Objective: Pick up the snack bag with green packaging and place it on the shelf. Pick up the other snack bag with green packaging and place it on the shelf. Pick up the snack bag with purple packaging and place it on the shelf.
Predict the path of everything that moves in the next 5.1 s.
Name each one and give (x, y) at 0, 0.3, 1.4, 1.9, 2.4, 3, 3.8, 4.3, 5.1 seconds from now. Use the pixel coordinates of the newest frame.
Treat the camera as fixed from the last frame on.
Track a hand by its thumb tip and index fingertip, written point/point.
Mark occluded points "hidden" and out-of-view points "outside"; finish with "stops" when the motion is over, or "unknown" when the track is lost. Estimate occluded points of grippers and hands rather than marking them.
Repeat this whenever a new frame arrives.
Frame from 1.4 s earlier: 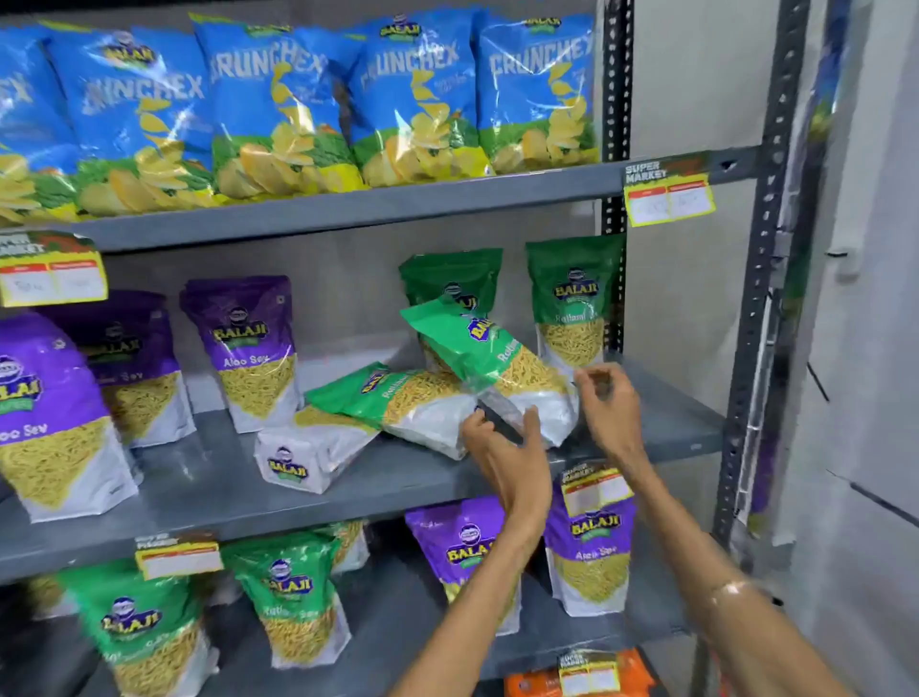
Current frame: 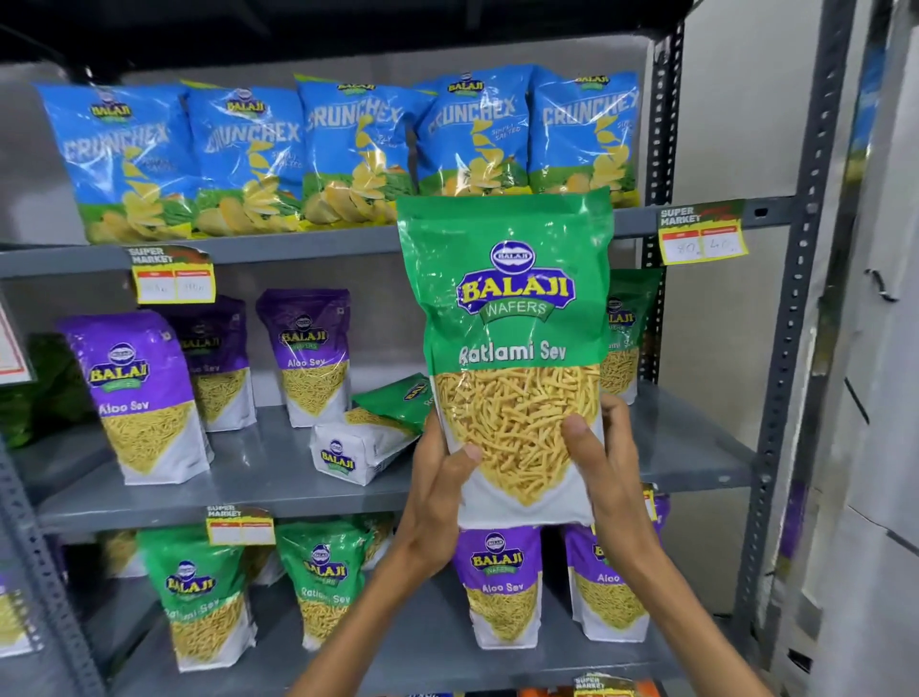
green Balaji Ratlami Sev bag: (513, 356) (502, 360) (630, 357) (639, 357) stops
green Balaji Ratlami Sev bag: (405, 402) (405, 402) (405, 402) (405, 402) (459, 407) (454, 386) (484, 379) (508, 362) (493, 368)
purple Balaji Aloo Sev bag: (365, 441) (365, 441) (365, 441) (365, 441) (365, 441) (365, 441) (365, 441) (365, 441) (380, 430)
left hand: (477, 439)/(480, 388) (469, 446)/(468, 393) (622, 429)/(600, 388) (505, 412)/(491, 401) (471, 401)/(445, 424) (455, 461)/(444, 413) (480, 463)/(463, 406) (496, 422)/(476, 389) (343, 417)/(330, 425)
right hand: (565, 423)/(569, 401) (556, 428)/(558, 405) (636, 422)/(651, 390) (542, 383)/(546, 386) (460, 381)/(479, 398) (491, 443)/(518, 406) (507, 444)/(522, 398) (519, 416)/(531, 390) (376, 415)/(402, 434)

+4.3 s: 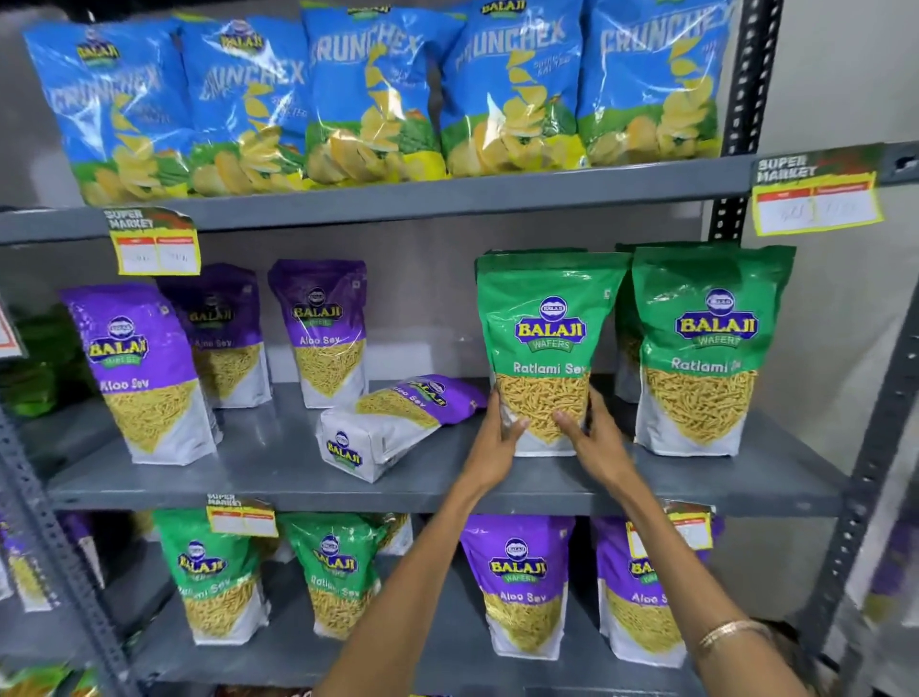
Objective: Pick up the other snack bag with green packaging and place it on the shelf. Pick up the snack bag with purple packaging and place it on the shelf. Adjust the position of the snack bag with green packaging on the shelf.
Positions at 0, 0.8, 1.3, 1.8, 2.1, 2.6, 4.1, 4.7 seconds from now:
green Balaji Ratlami Sev bag: (546, 354) (527, 359) stops
purple Balaji Aloo Sev bag: (398, 423) (399, 421) (379, 403) (302, 407) (282, 391) (351, 382) (297, 363) (279, 372)
left hand: (528, 421)/(507, 381) (358, 405)/(344, 412) (360, 447)/(364, 432) (273, 524)/(256, 435) (246, 550)/(224, 435) (325, 478)/(311, 403) (255, 468)/(250, 401) (481, 478)/(452, 409)
right hand: (555, 415)/(571, 385) (392, 406)/(421, 426) (379, 445)/(401, 427) (279, 519)/(333, 447) (246, 546)/(326, 445) (352, 473)/(370, 414) (286, 464)/(334, 407) (523, 461)/(559, 427)

